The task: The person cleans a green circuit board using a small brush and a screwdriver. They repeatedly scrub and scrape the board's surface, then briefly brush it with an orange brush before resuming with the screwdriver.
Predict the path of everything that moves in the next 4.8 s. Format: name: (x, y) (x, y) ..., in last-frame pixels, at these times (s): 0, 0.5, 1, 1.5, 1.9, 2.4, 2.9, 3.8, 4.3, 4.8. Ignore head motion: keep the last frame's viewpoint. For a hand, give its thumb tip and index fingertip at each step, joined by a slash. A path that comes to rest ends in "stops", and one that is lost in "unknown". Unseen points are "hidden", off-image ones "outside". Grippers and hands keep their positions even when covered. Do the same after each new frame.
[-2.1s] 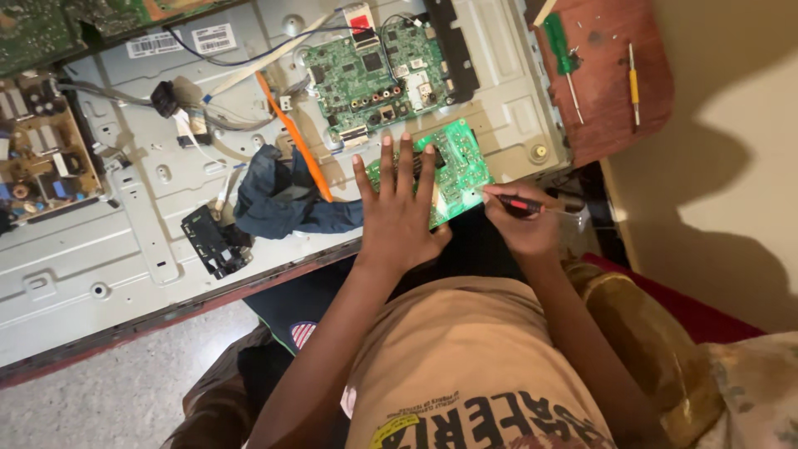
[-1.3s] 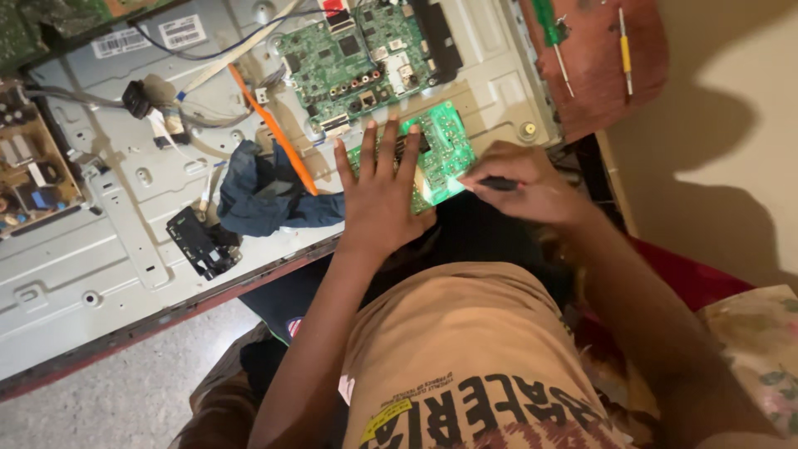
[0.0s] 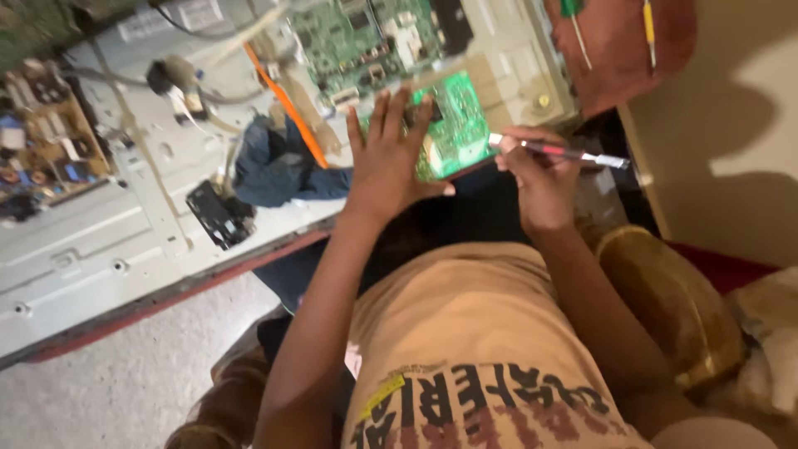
red and black double-ended scraper tool (screwdriver): (555, 151) (538, 179) (533, 190) (534, 187) (501, 196) (490, 196) (488, 202) (503, 191) (493, 202) (479, 206)
left hand: (447, 202)/(426, 103) (458, 182)/(474, 194) (464, 206)/(471, 210) (437, 199)/(425, 182) (438, 198)/(391, 110) (429, 196)/(405, 102) stops
right hand: (502, 153)/(502, 143) (514, 181)/(505, 171) (502, 201)/(493, 192) (485, 195)/(481, 183) (466, 184)/(459, 166) (460, 187)/(456, 174) (458, 193)/(456, 179) (467, 183)/(467, 172) (469, 183)/(470, 173) (460, 194)/(461, 182)

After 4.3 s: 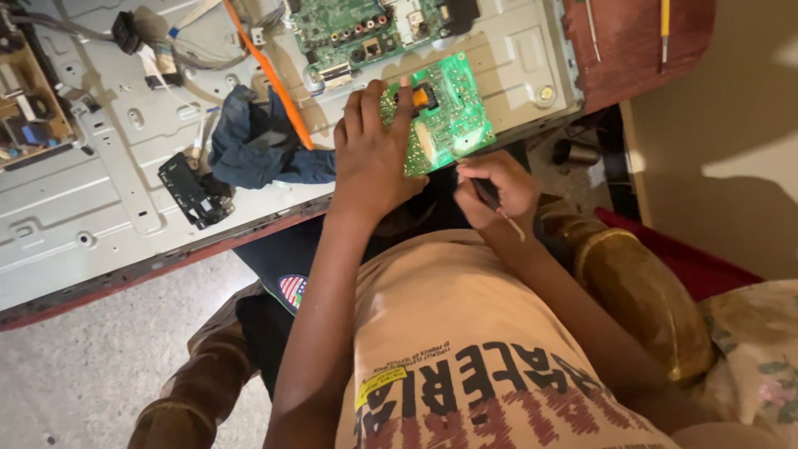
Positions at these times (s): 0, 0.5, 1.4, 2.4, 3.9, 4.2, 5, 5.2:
red and black double-ended scraper tool (screwdriver): (489, 197) (473, 201) (477, 201) (518, 144) (487, 185) (483, 183) (487, 172) (487, 169)
left hand: (419, 185)/(404, 85) (417, 186)/(401, 81) (418, 186)/(400, 84) (436, 183)/(384, 67) (421, 179)/(380, 71) stops
right hand: (465, 176)/(466, 166) (455, 187)/(457, 175) (457, 181)/(459, 169) (487, 128)/(496, 108) (459, 166)/(461, 152) (457, 163)/(464, 156) (460, 160)/(468, 152) (463, 157)/(472, 151)

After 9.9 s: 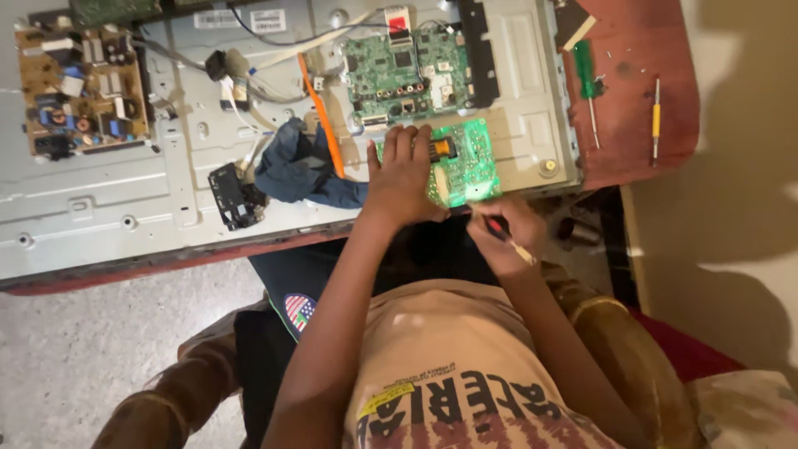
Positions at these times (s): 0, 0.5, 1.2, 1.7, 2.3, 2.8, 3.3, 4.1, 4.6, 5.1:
red and black double-ended scraper tool (screwdriver): (499, 228) (486, 247) (540, 172) (517, 161) (515, 165) (500, 186) (496, 195) (493, 192) (484, 203) (502, 181)
left hand: (442, 222)/(422, 129) (444, 222)/(424, 127) (456, 224)/(428, 126) (464, 210)/(463, 144) (464, 211)/(462, 142) (468, 219)/(465, 138) (469, 215)/(466, 137) (464, 213)/(465, 137) (470, 203)/(465, 137) (468, 211)/(463, 138)
right hand: (475, 215)/(480, 206) (470, 238)/(476, 233) (507, 186)/(512, 173) (487, 179)/(492, 168) (490, 180)/(490, 170) (481, 193)/(480, 184) (482, 195)/(480, 189) (473, 193)/(473, 188) (473, 198)/(473, 192) (485, 191)/(479, 187)

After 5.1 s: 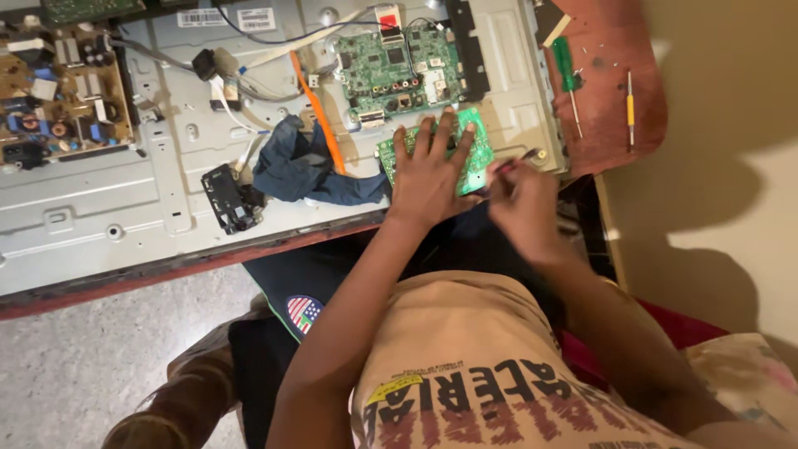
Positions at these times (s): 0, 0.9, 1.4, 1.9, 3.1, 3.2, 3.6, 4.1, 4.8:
red and black double-ended scraper tool (screwdriver): (507, 167) (545, 199) (505, 226) (549, 200) (482, 144) (477, 145) (469, 135) (456, 144) (458, 142)
left hand: (473, 200)/(468, 126) (480, 216)/(484, 210) (475, 245)/(481, 269) (424, 243)/(422, 243) (440, 192)/(393, 121) (440, 192)/(393, 119) (437, 191)/(393, 122) stops
right hand: (491, 178)/(485, 175) (522, 209)/(520, 197) (500, 240)/(488, 242) (531, 214)/(526, 201) (454, 151)/(452, 143) (450, 156)/(450, 149) (447, 147)/(444, 147) (443, 148)/(439, 147) (441, 153)/(441, 154)

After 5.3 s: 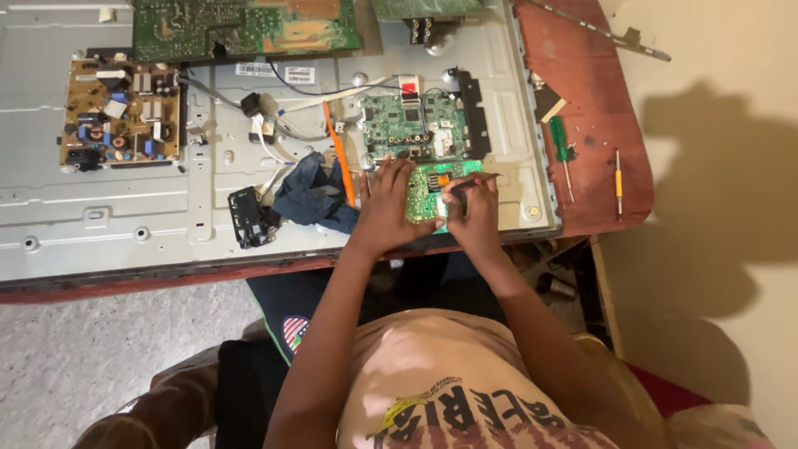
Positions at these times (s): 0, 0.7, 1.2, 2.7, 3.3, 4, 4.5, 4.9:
red and black double-ended scraper tool (screwdriver): (468, 185) (474, 188) (478, 200) (479, 194) (487, 204) (489, 211) (544, 228) (527, 243)
left hand: (439, 225)/(409, 161) (441, 223)/(410, 162) (441, 225)/(409, 161) (441, 223)/(412, 160) (440, 224)/(411, 160) (438, 218)/(411, 158) (464, 229)/(462, 200) (478, 258)/(480, 268)
right hand: (445, 190)/(448, 192) (449, 192)/(452, 186) (450, 195)/(457, 190) (454, 202)/(459, 196) (460, 207)/(465, 200) (462, 228)/(466, 220) (515, 222)/(521, 218) (502, 253)/(501, 248)

